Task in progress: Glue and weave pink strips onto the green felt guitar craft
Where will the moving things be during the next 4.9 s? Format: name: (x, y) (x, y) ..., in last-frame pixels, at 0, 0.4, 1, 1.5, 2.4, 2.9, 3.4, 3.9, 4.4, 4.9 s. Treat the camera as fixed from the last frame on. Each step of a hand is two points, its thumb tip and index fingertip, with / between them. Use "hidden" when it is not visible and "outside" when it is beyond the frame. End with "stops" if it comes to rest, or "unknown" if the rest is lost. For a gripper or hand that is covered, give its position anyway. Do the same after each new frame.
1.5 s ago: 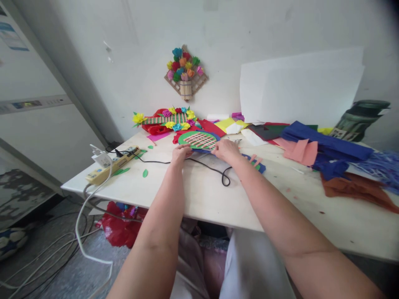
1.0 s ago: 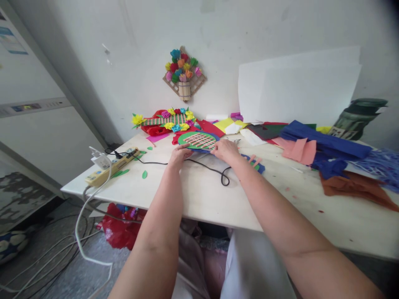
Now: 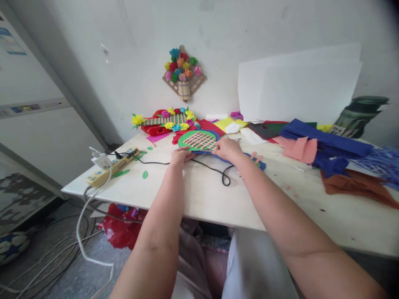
right hand: (213, 151)/(216, 150) (209, 154)/(213, 153) (209, 153)/(212, 152) (212, 150)/(215, 148) (216, 152)/(219, 151) (215, 151)/(218, 151) (214, 153)/(219, 153) (212, 152)/(216, 152) (226, 143)/(230, 145) (263, 144)/(270, 146)

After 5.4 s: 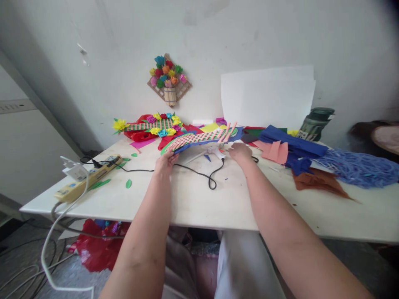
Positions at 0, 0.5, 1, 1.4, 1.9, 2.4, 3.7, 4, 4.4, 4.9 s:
green and blue guitar craft with pink strips: (198, 139) (198, 139) (197, 140) (194, 141) (193, 141) (192, 143) (192, 146) stops
white hot glue gun: (215, 150) (213, 152) (217, 152) (205, 145) (201, 147) (193, 144) (197, 150) stops
right hand: (228, 150)/(232, 150) (220, 155)/(220, 151) (222, 157)/(219, 147) (214, 158)/(211, 156) (204, 160)/(210, 160) (194, 159)/(197, 158) (193, 160)/(199, 162) (191, 161)/(197, 162) stops

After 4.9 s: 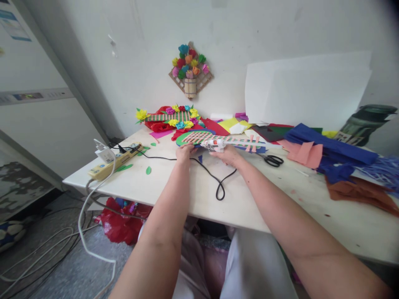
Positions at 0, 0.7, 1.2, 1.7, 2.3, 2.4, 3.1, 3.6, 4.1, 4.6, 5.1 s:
white hot glue gun: (215, 145) (220, 139) (214, 134) (211, 137) (212, 139) (212, 138) (221, 135) (220, 135) (220, 135) (220, 138) (219, 139)
left hand: (194, 146)/(193, 143) (194, 146)/(193, 143) (195, 147)/(194, 144) (196, 148)/(195, 144) (199, 146)/(196, 141) (199, 146)/(196, 142) (197, 144)/(195, 140) (199, 146)/(195, 141) (187, 143)/(180, 143) (193, 144)/(193, 146) (197, 147)/(198, 146)
right hand: (210, 154)/(214, 154) (213, 149)/(218, 153) (204, 142)/(203, 139) (202, 145)/(200, 144) (203, 146)/(202, 145) (204, 145)/(202, 144) (211, 139)/(210, 140) (210, 140)/(210, 139) (209, 141)/(209, 142) (209, 144)/(208, 144) (209, 145)/(208, 147)

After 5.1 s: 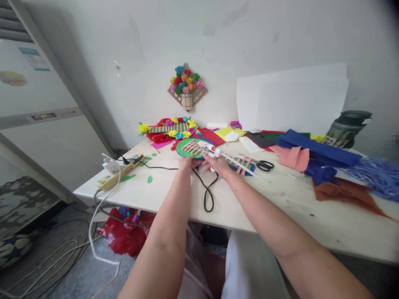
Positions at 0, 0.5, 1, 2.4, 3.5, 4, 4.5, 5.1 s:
green and blue guitar craft with pink strips: (208, 154) (196, 141) (189, 139) (208, 139) (199, 138) (197, 139) stops
white hot glue gun: (211, 149) (212, 145) (218, 156) (215, 160) stops
black-handled scissors: (259, 164) (259, 164) (259, 164) (259, 164) (265, 163) (267, 165) (268, 165) (260, 138)
left hand: (194, 156)/(195, 155) (187, 151)/(189, 151) (180, 151)/(181, 152) (192, 150)/(195, 148) (187, 151)/(190, 148) stops
right hand: (203, 155)/(203, 156) (205, 153)/(203, 153) (220, 161)/(223, 159) (212, 150)/(212, 151) (251, 160)/(250, 157) (252, 161)/(254, 158) (255, 161)/(255, 159) (261, 140)/(259, 136)

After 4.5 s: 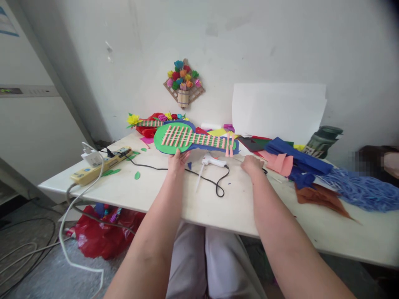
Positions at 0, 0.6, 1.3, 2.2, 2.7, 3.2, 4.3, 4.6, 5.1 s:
green and blue guitar craft with pink strips: (191, 139) (192, 140) (190, 134) (199, 136) (201, 136) (200, 135) (194, 133) stops
black-handled scissors: (258, 168) (254, 142) (204, 171) (199, 166) (200, 166) (199, 166) (206, 164) (206, 164) (203, 164)
left hand: (179, 148)/(181, 146) (180, 147)/(181, 146) (179, 147)/(182, 144) (186, 147)/(194, 146) (188, 147)/(195, 147) (187, 148)/(195, 147) (184, 145)/(186, 144) stops
right hand: (246, 164)/(246, 162) (253, 144)/(252, 140) (197, 160)/(196, 162) (197, 155)/(194, 156) (197, 155)/(194, 155) (197, 156)/(195, 156) (198, 158)/(200, 158) (197, 157)/(198, 158) (193, 158)/(195, 162)

